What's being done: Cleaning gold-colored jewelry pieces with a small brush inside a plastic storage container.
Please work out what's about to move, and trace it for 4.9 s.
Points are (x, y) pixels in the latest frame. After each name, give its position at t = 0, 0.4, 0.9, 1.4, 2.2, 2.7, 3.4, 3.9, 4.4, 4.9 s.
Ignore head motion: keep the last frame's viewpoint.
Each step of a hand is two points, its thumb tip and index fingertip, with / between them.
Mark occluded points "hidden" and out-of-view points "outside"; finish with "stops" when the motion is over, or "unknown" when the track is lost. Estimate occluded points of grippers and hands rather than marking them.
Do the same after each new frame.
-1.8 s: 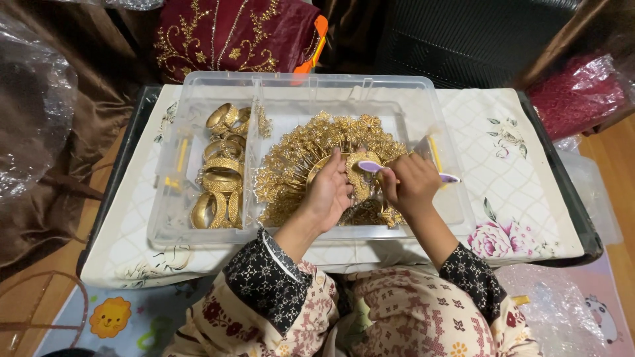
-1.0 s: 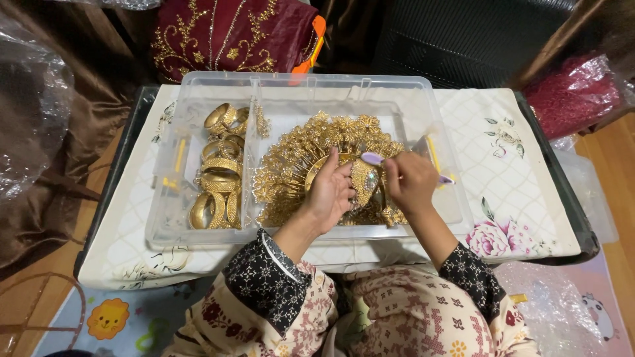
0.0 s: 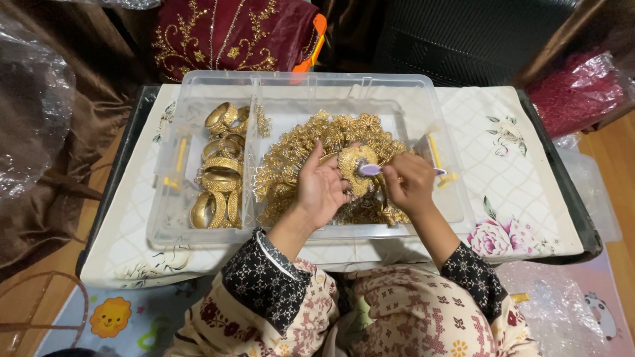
purple and white toothbrush: (401, 172) (393, 175) (395, 177) (392, 180) (395, 176) (398, 173) (397, 166) (372, 163) (376, 171) (397, 169)
gold shield-shaped ornament with gem: (357, 166) (354, 163) (354, 165) (354, 163) (356, 166) (356, 167) (365, 143) (366, 134) (355, 147) (348, 139)
left hand: (319, 135)/(354, 143) (314, 132)/(345, 138) (315, 134)/(352, 133) (317, 134)/(351, 131) (314, 132)/(356, 130) (316, 131)/(356, 134) (369, 137)/(367, 119) (379, 133)/(368, 119) (370, 120)/(366, 149) (351, 99)/(368, 136)
right hand: (387, 166)/(389, 179) (377, 174)/(385, 187) (378, 173)/(391, 191) (378, 176)/(387, 195) (382, 174)/(388, 188) (390, 165)/(388, 182) (386, 152)/(382, 143) (366, 150)/(370, 155) (361, 158)/(363, 156) (374, 152)/(378, 159)

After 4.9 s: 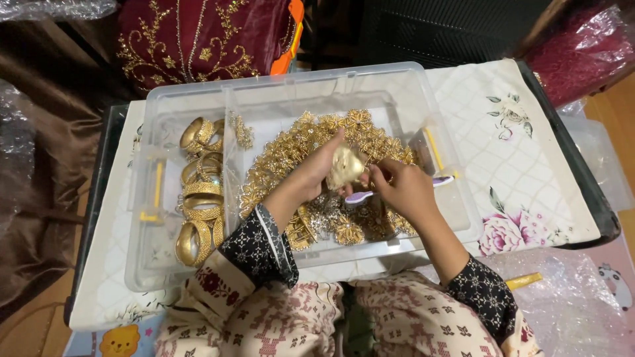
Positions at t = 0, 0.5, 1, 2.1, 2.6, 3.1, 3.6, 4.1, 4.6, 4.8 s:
purple and white toothbrush: (399, 188) (397, 173) (399, 165) (394, 171) (387, 178) (390, 171) (390, 174) (392, 170) (401, 168) (387, 181)
gold shield-shaped ornament with gem: (343, 167) (336, 151) (337, 148) (347, 153) (337, 149) (340, 151) (343, 156) (345, 158) (352, 159) (353, 157)
left hand: (342, 124)/(365, 159) (314, 121)/(360, 122) (316, 120)/(361, 121) (332, 122)/(377, 128) (317, 120)/(358, 122) (321, 122)/(362, 122) (325, 125)/(361, 129) (327, 128)/(365, 132) (332, 131)/(363, 136) (334, 129)/(370, 134)
right hand: (372, 173)/(378, 178) (382, 169)/(382, 170) (392, 162)/(385, 152) (380, 165)/(385, 172) (370, 174)/(383, 184) (376, 164)/(386, 178) (376, 164)/(387, 180) (377, 165)/(387, 180) (382, 158)/(396, 172) (364, 176)/(380, 180)

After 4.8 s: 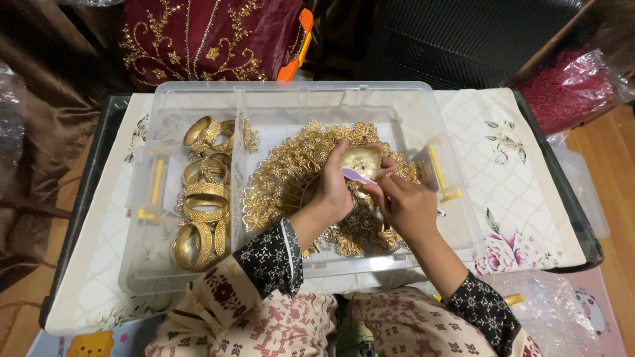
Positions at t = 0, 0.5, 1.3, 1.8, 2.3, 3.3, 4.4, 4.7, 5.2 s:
purple and white toothbrush: (392, 192) (401, 183) (393, 190) (390, 185) (388, 190) (385, 182) (392, 173) (374, 190) (393, 180)
gold shield-shaped ornament with gem: (361, 167) (363, 173) (350, 159) (348, 158) (348, 153) (346, 157) (354, 166) (353, 162) (349, 157)
left hand: (344, 138)/(379, 145) (343, 139)/(382, 149) (328, 127)/(370, 132) (322, 131)/(369, 129) (322, 129)/(371, 122) (323, 130)/(365, 127) (335, 135)/(378, 140) (335, 135)/(373, 139) (329, 129)/(370, 128)
right hand: (370, 186)/(385, 191) (382, 169)/(394, 172) (381, 189)/(387, 194) (389, 191)/(385, 184) (385, 190)/(377, 186) (381, 181)/(382, 193) (384, 171)/(397, 187) (368, 189)/(378, 204) (391, 176)/(392, 207)

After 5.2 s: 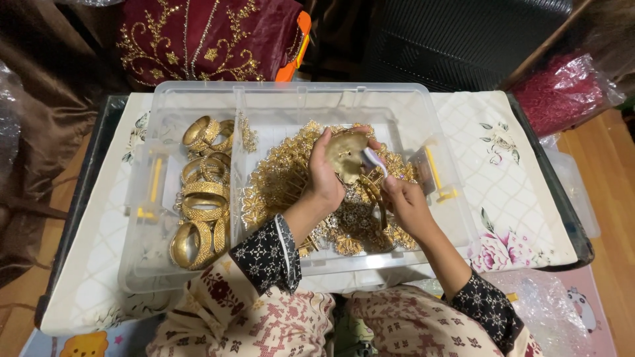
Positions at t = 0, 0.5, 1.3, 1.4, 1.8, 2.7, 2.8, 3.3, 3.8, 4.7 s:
purple and white toothbrush: (390, 179) (372, 194) (372, 191) (369, 195) (374, 189) (375, 178) (383, 173) (382, 174) (389, 171) (375, 177)
right hand: (388, 175)/(389, 206) (369, 194)/(371, 211) (369, 191)/(371, 210) (368, 196)/(371, 214) (371, 190)/(374, 207) (369, 181)/(377, 195) (374, 176)/(382, 191) (374, 178)/(384, 187) (382, 174)/(391, 186) (370, 182)/(380, 192)

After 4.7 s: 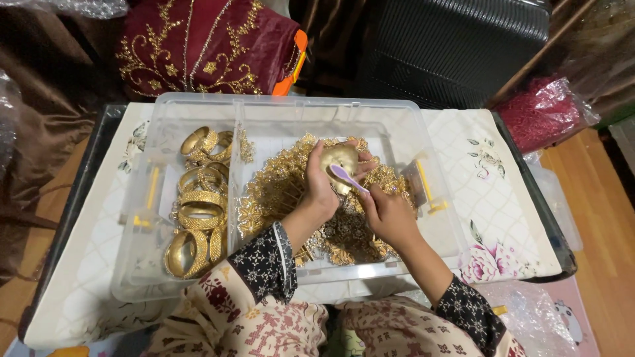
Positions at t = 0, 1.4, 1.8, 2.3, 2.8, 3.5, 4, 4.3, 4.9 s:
purple and white toothbrush: (366, 192) (369, 195) (364, 180) (347, 183) (364, 180) (366, 188) (371, 186) (376, 187) (377, 185)
gold shield-shaped ornament with gem: (339, 165) (335, 158) (323, 156) (315, 156) (333, 163) (342, 170) (348, 173) (351, 175) (352, 176)
left hand: (320, 139)/(356, 140) (314, 133)/(351, 132) (301, 130)/(338, 127) (294, 131)/(330, 127) (313, 136)/(349, 137) (328, 145)/(358, 140) (334, 145)/(368, 145) (340, 141)/(369, 152) (336, 138)/(380, 156)
right hand: (361, 197)/(371, 207) (365, 199)/(372, 207) (364, 184)/(370, 193) (349, 188)/(361, 204) (364, 185)/(368, 205) (365, 190)/(368, 210) (370, 191)/(376, 211) (371, 192)/(383, 209) (371, 192)/(385, 206)

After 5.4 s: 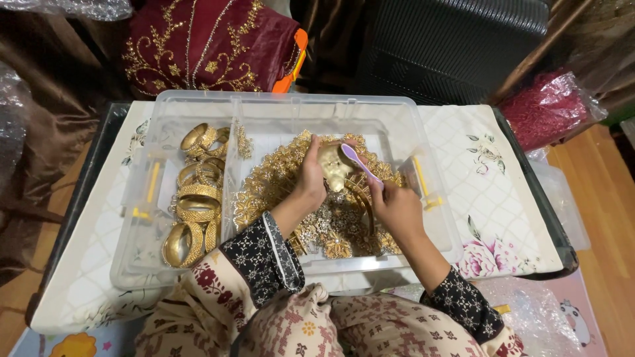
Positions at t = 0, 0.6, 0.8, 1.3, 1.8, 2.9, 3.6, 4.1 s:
purple and white toothbrush: (376, 179) (370, 180) (361, 188) (375, 180) (369, 184) (375, 179) (376, 178) (367, 190)
left hand: (324, 130)/(355, 137) (316, 128)/(356, 143) (317, 132)/(360, 146) (317, 131)/(349, 142) (314, 133)/(355, 144) (320, 140)/(363, 143) (317, 136)/(348, 144) (305, 132)/(347, 130)
right hand: (367, 184)/(382, 203) (364, 187)/(376, 204) (356, 191)/(368, 207) (369, 187)/(379, 204) (367, 192)/(377, 206) (367, 186)/(382, 202) (371, 184)/(381, 201) (363, 194)/(376, 210)

